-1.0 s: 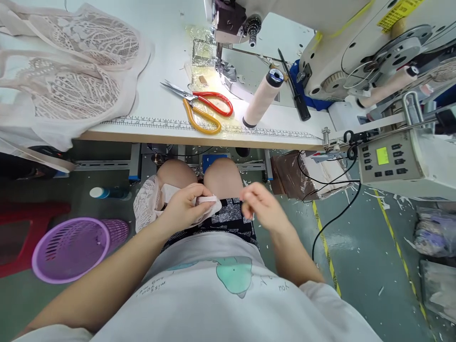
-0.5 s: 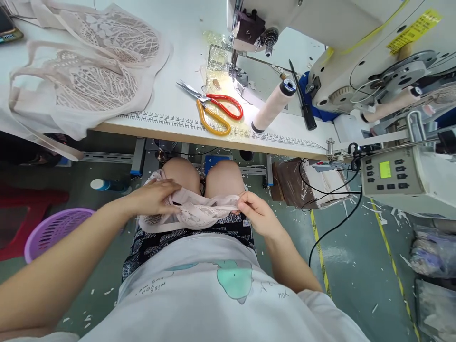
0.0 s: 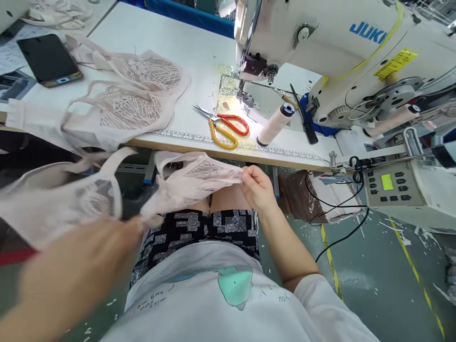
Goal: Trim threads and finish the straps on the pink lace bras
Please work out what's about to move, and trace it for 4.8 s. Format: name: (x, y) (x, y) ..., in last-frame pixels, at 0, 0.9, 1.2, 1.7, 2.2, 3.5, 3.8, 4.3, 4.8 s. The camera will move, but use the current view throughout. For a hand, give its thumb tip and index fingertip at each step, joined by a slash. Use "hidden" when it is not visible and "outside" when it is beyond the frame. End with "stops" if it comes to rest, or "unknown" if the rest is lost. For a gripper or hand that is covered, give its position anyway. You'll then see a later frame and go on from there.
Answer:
pink lace bra: (142, 195) (205, 230) (198, 231) (194, 238) (196, 238) stops
sewing needle with pale thread: hidden hidden hidden (249, 213) (237, 222) stops
right hand: (245, 175)/(244, 181) (250, 216)/(254, 220) (244, 220)/(249, 224) (253, 212)/(253, 218) (240, 225)/(235, 227) (242, 224)/(237, 227) stops

